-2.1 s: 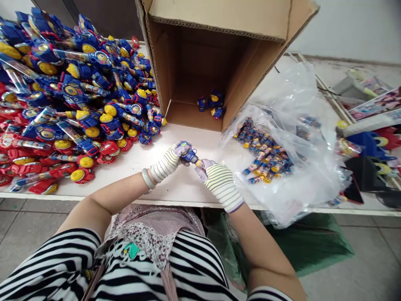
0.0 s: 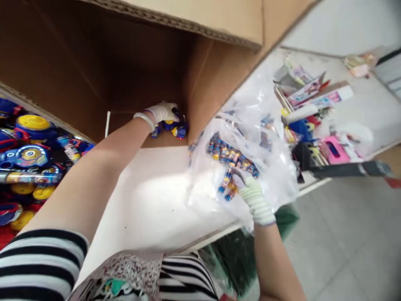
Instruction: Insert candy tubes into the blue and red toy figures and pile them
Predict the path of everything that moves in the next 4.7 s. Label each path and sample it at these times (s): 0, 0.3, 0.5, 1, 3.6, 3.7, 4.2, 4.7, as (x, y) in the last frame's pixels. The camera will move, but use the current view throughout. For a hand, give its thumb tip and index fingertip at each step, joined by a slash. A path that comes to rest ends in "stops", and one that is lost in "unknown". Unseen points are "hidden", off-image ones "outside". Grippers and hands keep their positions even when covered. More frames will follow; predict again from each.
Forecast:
blue toy figure: (176, 113) (172, 164) (160, 178) (122, 206) hidden hidden hidden hidden
blue toy figure: (155, 130) (145, 189) (137, 208) (137, 208) (138, 207) (127, 207) (133, 223) (134, 229)
blue toy figure: (168, 125) (167, 179) (161, 194) stops
blue toy figure: (180, 131) (182, 174) (176, 178) stops
candy tube with yellow cap: hidden hidden (225, 166) (157, 213) hidden hidden hidden hidden
candy tube with yellow cap: hidden hidden hidden hidden (220, 188) (219, 186) (168, 211) (162, 221)
left hand: (178, 122)/(179, 113) (180, 174)/(179, 161) (164, 191)/(167, 164) (122, 209)/(110, 190) (145, 216)/(139, 200) (142, 212)/(136, 193) (135, 222)/(137, 210) (134, 232)/(138, 216)
right hand: (233, 175)/(229, 169) (227, 169)/(233, 161) (223, 167)/(228, 156) (149, 224)/(149, 202) (222, 189)/(218, 183) (214, 189)/(214, 182) (160, 221)/(160, 206) (155, 233)/(158, 211)

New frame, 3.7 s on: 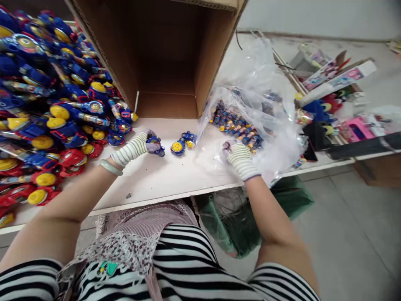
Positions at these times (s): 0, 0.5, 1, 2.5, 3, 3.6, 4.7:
blue toy figure: (154, 145) (159, 149) (160, 150) outside hidden hidden hidden
blue toy figure: (178, 147) (178, 147) (178, 147) (178, 147) (177, 148) (159, 154) (150, 163)
candy tube with yellow cap: (226, 148) (182, 155) (178, 157) outside hidden hidden hidden
candy tube with yellow cap: hidden hidden hidden hidden (235, 156) (183, 161) (167, 180)
left hand: (164, 147)/(160, 139) (161, 142)/(161, 143) (161, 145)/(162, 145) (12, 36)/outside (181, 156)/(181, 144) (157, 142)/(163, 148) (154, 154)/(160, 156)
right hand: (222, 150)/(222, 146) (176, 159)/(176, 152) (173, 160)/(175, 153) (173, 166)/(171, 165) (236, 159)/(233, 156) (178, 162)/(177, 156) (162, 170)/(163, 180)

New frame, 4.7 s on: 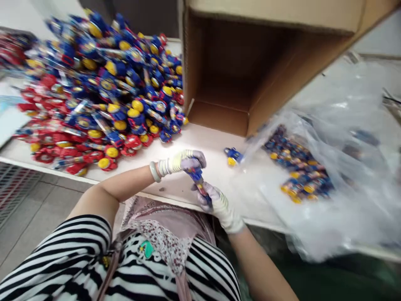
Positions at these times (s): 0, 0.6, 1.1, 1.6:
blue toy figure: (233, 156) (233, 156) (235, 161) (203, 154)
right hand: (203, 182)/(198, 191) (214, 172)/(209, 167) (246, 189)/(240, 182) (263, 177)/(263, 171)

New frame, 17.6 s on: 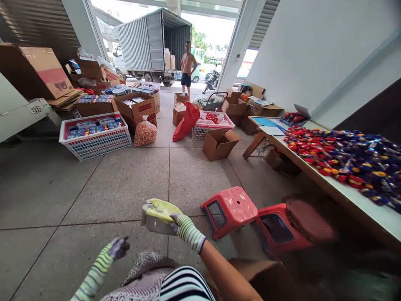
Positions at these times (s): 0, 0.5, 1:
pale yellow plastic scoop: hidden (174, 163) (189, 132)

